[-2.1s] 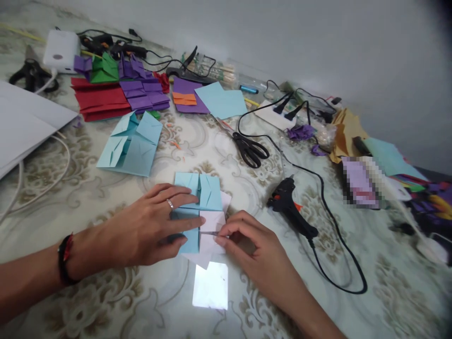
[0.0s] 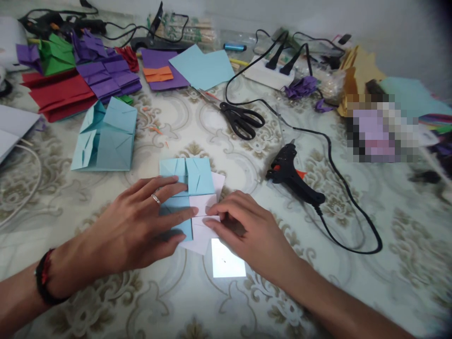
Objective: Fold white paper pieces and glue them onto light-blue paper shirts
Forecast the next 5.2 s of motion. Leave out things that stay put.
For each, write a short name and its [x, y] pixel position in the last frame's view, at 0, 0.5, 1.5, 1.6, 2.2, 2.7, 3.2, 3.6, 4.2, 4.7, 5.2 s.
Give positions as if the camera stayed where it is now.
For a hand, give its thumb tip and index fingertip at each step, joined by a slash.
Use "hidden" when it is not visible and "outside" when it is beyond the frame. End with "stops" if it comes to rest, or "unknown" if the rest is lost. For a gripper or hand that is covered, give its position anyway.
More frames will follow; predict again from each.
small folded white paper piece: [203, 217] [206, 215] [239, 239] [240, 244] [226, 249] [222, 253] [218, 246] [213, 252] [213, 250] [211, 237] [217, 239]
light-blue folded paper shirt: [186, 196] [186, 194] [219, 251] [215, 257] [203, 289] [205, 288] [203, 277] [199, 283] [195, 282] [198, 274] [204, 274]
left hand: [180, 228]/[197, 214] [191, 230]/[190, 203] [228, 225]/[211, 228] [224, 226]/[209, 229] [218, 246]/[188, 251] [217, 246]/[179, 248] [213, 238]/[179, 246] [218, 231]/[198, 248] [213, 247]/[182, 248] [213, 247]/[181, 250] [215, 232]/[180, 248]
right hand: [208, 219]/[210, 218] [215, 218]/[216, 204] [251, 234]/[246, 236] [248, 233]/[246, 235] [232, 237]/[225, 220] [222, 234]/[217, 233] [223, 229]/[242, 249] [218, 232]/[238, 253] [219, 237]/[221, 245] [221, 233]/[239, 252] [218, 242]/[235, 251]

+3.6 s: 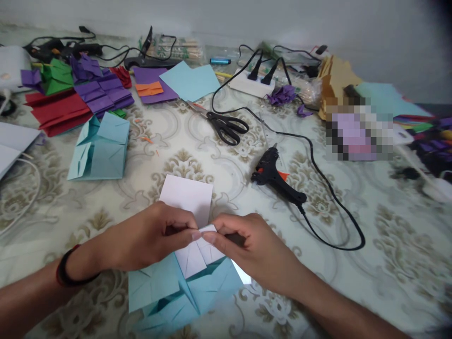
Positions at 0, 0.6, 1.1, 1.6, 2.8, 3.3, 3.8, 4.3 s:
small folded white paper piece: [198, 251] [198, 250] [197, 238] [202, 239] [201, 258] [201, 222] [197, 230] [194, 238]
light-blue folded paper shirt: [184, 281] [181, 280] [183, 272] [188, 272] [184, 290] [193, 258] [190, 269] [188, 277]
left hand: [202, 232]/[186, 249] [199, 247]/[170, 250] [199, 247]/[169, 251] [199, 232]/[167, 248] [204, 246]/[171, 260] [200, 214]/[182, 234] [204, 245]/[190, 249] [198, 260]/[181, 259]
right hand: [203, 233]/[222, 252] [203, 237]/[206, 245] [205, 233]/[222, 251] [201, 242]/[218, 250] [199, 244]/[209, 252] [212, 229]/[227, 239] [210, 223]/[236, 246] [205, 248]/[228, 255]

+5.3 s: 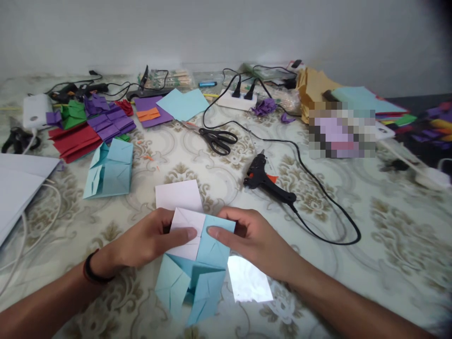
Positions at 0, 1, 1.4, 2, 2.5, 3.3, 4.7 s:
small folded white paper piece: [186, 233] [193, 244] [192, 251] [194, 249] [194, 247] [196, 245] [193, 251]
light-blue folded paper shirt: [195, 265] [202, 277] [203, 283] [205, 282] [205, 279] [205, 276] [198, 284]
left hand: [198, 233]/[193, 252] [196, 228]/[170, 247] [193, 222]/[173, 248] [191, 220]/[178, 247] [195, 230]/[175, 248] [197, 241]/[188, 256] [199, 244]/[181, 253]
right hand: [206, 229]/[220, 238] [204, 230]/[220, 244] [203, 231]/[219, 248] [206, 229]/[219, 246] [207, 227]/[217, 244] [202, 244]/[219, 248] [200, 246]/[219, 258]

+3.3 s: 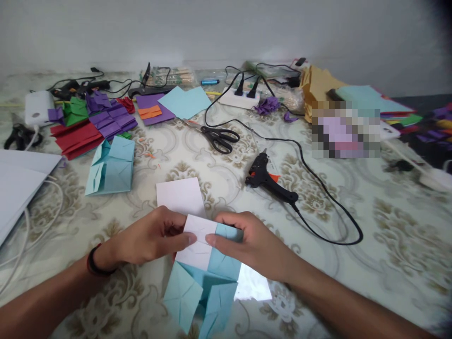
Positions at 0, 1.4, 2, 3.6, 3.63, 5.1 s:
small folded white paper piece: [197, 242] [194, 249] [195, 246] [201, 261] [201, 261] [209, 249]
light-blue folded paper shirt: [206, 273] [199, 281] [198, 279] [184, 290] [184, 291] [191, 276]
left hand: [198, 238]/[189, 253] [200, 242]/[182, 250] [200, 251]/[180, 255] [199, 250]/[176, 267] [200, 252]/[175, 268] [198, 244]/[170, 255]
right hand: [203, 241]/[220, 245] [201, 244]/[220, 255] [205, 236]/[221, 249] [204, 255]/[221, 262] [203, 254]/[219, 262] [211, 224]/[232, 245]

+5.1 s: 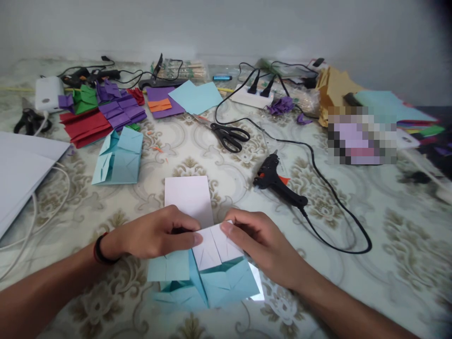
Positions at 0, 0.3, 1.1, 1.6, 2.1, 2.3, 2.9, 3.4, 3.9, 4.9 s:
small folded white paper piece: [216, 246] [210, 249] [175, 194] [156, 164] [167, 171] stops
light-blue folded paper shirt: [200, 272] [194, 273] [179, 224] [170, 195] [178, 191] stops
flat white paper sheet: [189, 205] [189, 205] [182, 256] [188, 296] [253, 290] [237, 235] [217, 221] [222, 251] [228, 259] [233, 300]
left hand: [205, 241]/[176, 249] [203, 253]/[175, 251] unknown
right hand: [219, 221]/[239, 244] [214, 228]/[233, 251] [203, 328]/[179, 260] [203, 332]/[189, 310] [301, 275]/[286, 292] [272, 206]/[255, 216] [249, 223]/[225, 204] [234, 279]/[223, 263] [243, 276]/[232, 272] [257, 301]/[255, 319]

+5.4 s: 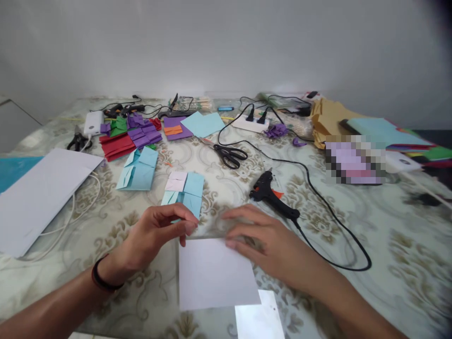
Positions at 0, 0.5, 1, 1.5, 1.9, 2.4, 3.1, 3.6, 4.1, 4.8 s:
left hand: [196, 224]/[196, 228] [213, 250]/[226, 243] [210, 259]/[231, 233] [206, 269]/[232, 236] [208, 271]/[233, 237] [208, 271]/[232, 236] [207, 270]/[233, 235] [205, 273]/[232, 239] [206, 274]/[233, 239] [207, 263]/[228, 227]
right hand: [227, 240]/[227, 246] [229, 241]/[223, 246] [234, 234]/[230, 239] [236, 235]/[233, 239] [237, 237]/[236, 243] [236, 240]/[235, 248] [239, 235]/[233, 240] [237, 238]/[235, 243] [237, 238]/[234, 246] [273, 233]/[286, 260]

